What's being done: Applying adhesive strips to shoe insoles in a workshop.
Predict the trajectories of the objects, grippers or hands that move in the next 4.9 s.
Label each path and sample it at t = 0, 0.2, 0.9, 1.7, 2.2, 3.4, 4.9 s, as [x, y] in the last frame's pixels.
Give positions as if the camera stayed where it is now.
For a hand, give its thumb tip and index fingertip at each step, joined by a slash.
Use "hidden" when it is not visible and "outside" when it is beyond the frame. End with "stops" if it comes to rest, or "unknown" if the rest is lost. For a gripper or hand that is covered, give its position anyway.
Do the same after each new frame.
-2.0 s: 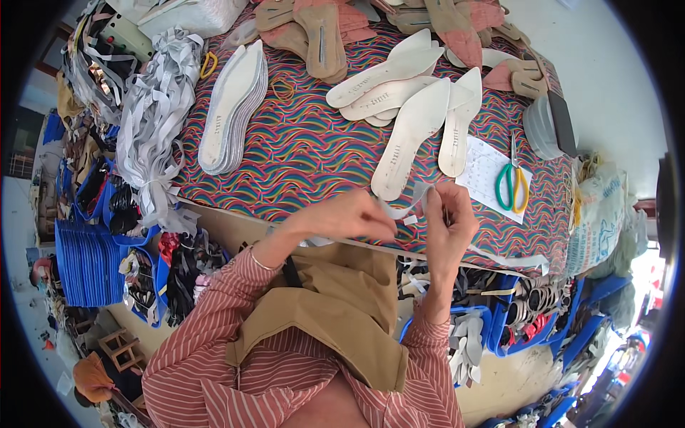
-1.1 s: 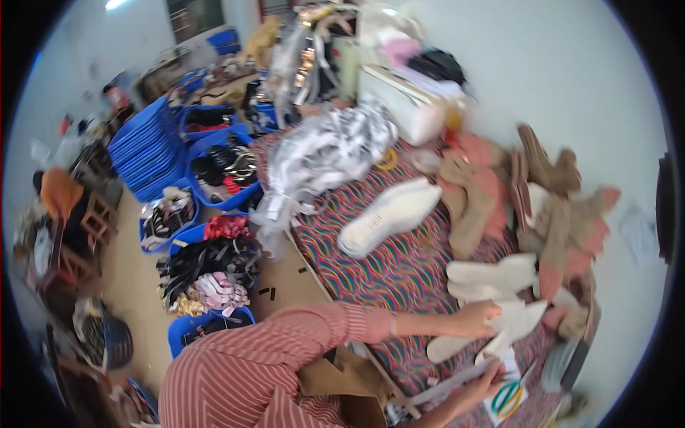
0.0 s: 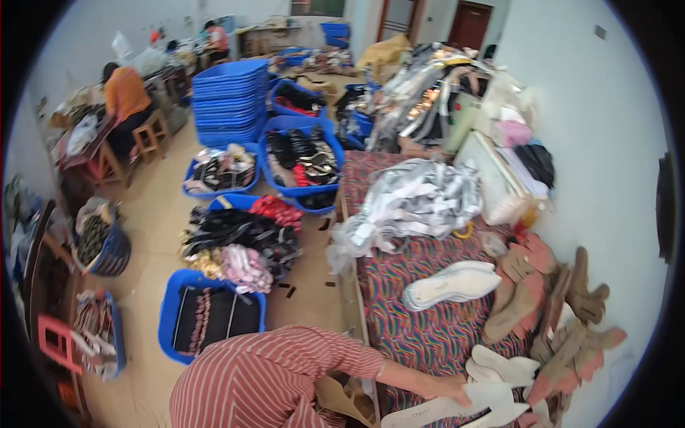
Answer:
white pointed shoe insole: [447, 407] [443, 402] [443, 413] [445, 406] [446, 387] [443, 405] [447, 382]
silver glitter adhesive strip: outside outside outside [474, 420] [465, 406] [455, 422] [493, 382]
left hand: [467, 405]/[471, 403] [463, 398]/[458, 392] [457, 414]/[450, 409] [460, 406]/[471, 399] [454, 386]/[460, 384] [448, 407]/[454, 404] [470, 375]/[472, 375]
right hand: outside outside [488, 421]/[485, 417] [492, 409]/[491, 412] [494, 403]/[494, 400] [485, 423]/[485, 421] [471, 393]/[469, 388]

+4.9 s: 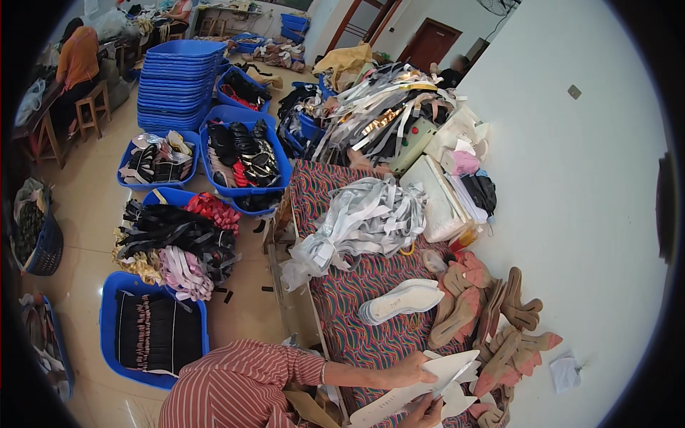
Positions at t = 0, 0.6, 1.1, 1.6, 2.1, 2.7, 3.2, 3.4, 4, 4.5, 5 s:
white pointed shoe insole: [417, 387] [428, 373] [443, 390] [457, 389] [459, 396] [446, 397] [422, 402] [449, 371] [452, 346] [441, 346] [396, 365]
silver glitter adhesive strip: [449, 383] [449, 377] [448, 398] [451, 405] [457, 410] [450, 409] [462, 410] [386, 414] [460, 352] [456, 342] hidden
small dark thread snips: hidden hidden [425, 420] outside outside hidden hidden hidden hidden hidden hidden
left hand: [434, 380]/[434, 379] [440, 373]/[439, 372] [450, 389]/[455, 387] [447, 400]/[448, 399] [448, 408]/[449, 413] [426, 419]/[436, 413] [407, 419]/[410, 419] [443, 391]/[446, 389] [459, 360]/[458, 364] [455, 370]/[455, 370] [447, 400]/[446, 396]
right hand: [432, 394]/[429, 390] [424, 396]/[423, 394] [419, 413]/[421, 404] [438, 410]/[439, 405] [432, 422]/[435, 418] [451, 413]/[450, 413] [471, 400]/[462, 400] [435, 400]/[433, 396] [415, 410]/[409, 415] [417, 393]/[410, 398] [417, 378]/[412, 380]

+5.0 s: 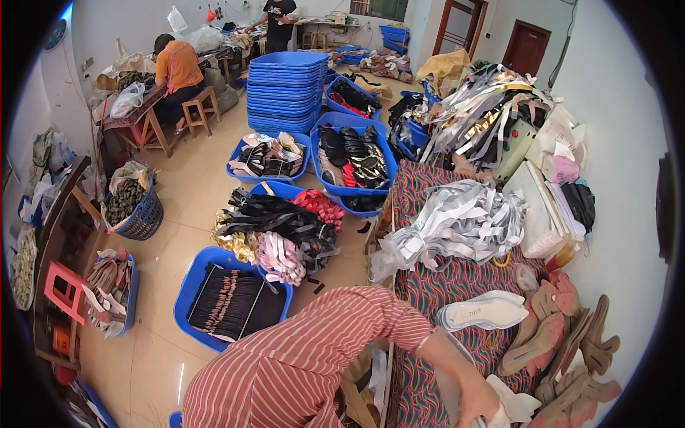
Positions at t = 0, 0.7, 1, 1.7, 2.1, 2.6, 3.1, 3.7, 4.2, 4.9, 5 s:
white pointed shoe insole: [454, 380] [462, 378] [466, 348] [467, 391] [466, 423] outside outside [502, 426] [499, 427] [498, 418] [494, 415]
left hand: outside [470, 418]/[469, 411] [463, 426]/[471, 417] outside outside outside outside outside outside outside outside
right hand: [470, 402]/[465, 404] [485, 370]/[484, 369] [492, 354]/[493, 351] [507, 351]/[512, 346] outside outside outside outside outside outside outside

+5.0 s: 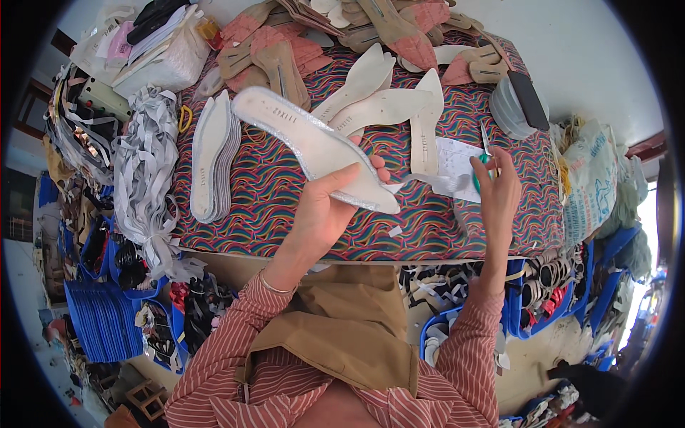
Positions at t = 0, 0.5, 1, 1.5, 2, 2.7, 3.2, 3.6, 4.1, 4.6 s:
white pointed shoe insole: [319, 150] [312, 159] [314, 154] [330, 161] [327, 154] [367, 215] [372, 204] [372, 202] [372, 223] [364, 217]
small dark thread snips: [492, 171] [388, 221] [403, 200] [397, 182] [403, 235] [433, 173] [435, 169] [433, 179] [449, 154] [449, 175]
left hand: [358, 173]/[361, 141] [347, 180]/[353, 147] [355, 196]/[360, 155] [351, 182]/[351, 157] [341, 143]/[341, 134] [385, 234]/[387, 220] [386, 227]/[381, 217] [383, 225]/[373, 218] [365, 228]/[414, 243] [364, 189]/[400, 206]
right hand: [465, 174]/[469, 160] [395, 210]/[380, 211] [405, 201]/[397, 197] [371, 184]/[371, 190] [376, 238]/[377, 240] [413, 168]/[404, 174] [406, 166]/[404, 167] [408, 173]/[409, 182] [417, 158]/[416, 155] [418, 163]/[416, 165]

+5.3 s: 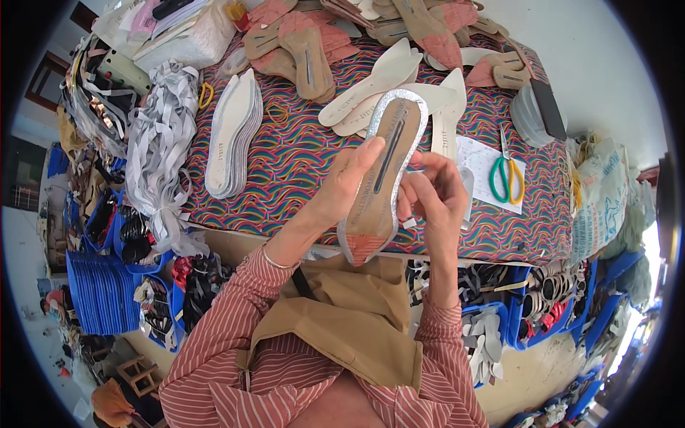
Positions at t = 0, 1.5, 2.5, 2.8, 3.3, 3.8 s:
white pointed shoe insole: [380, 177] [231, 127] [222, 137] stops
silver glitter adhesive strip: [467, 184] [467, 184] [501, 251] hidden hidden hidden
small dark thread snips: hidden [464, 208] hidden hidden [319, 260] hidden
left hand: [376, 142]/[414, 161] [221, 134]/[208, 127] [277, 250]/[277, 252] [281, 251]/[277, 265] [227, 251]/[232, 244] [238, 251]/[230, 221]
right hand: [426, 169]/[423, 168] [446, 197]/[442, 213] [538, 302]/[539, 305] [431, 281]/[430, 271] [320, 262]/[311, 249] [276, 267]/[271, 259]

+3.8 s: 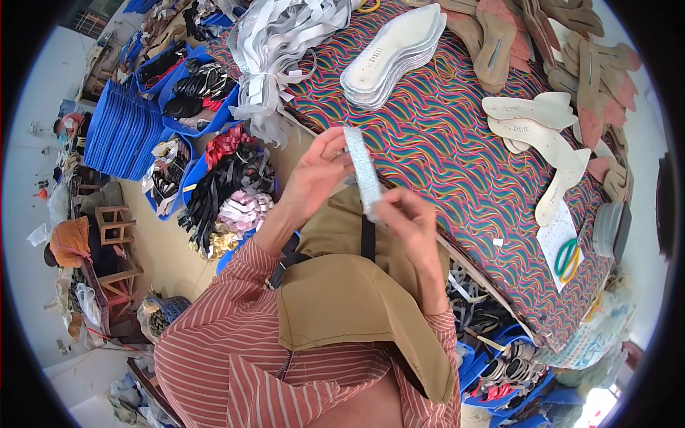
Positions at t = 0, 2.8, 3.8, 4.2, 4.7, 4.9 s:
small dark thread snips: hidden hidden [526, 268] [556, 255] [531, 260] [533, 256]
silver glitter adhesive strip: [362, 171] [482, 197] [517, 221] [535, 229] [519, 223] [522, 227]
left hand: [343, 167]/[350, 132] [477, 194]/[480, 197] [521, 213]/[535, 208] [517, 222]/[532, 216] [518, 223]/[527, 218] [518, 226]/[524, 226]
right hand: [378, 208]/[377, 197] [636, 326]/[639, 319] [518, 245]/[532, 228] [537, 232]/[545, 227] [532, 230]/[536, 230] [535, 232]/[538, 232]

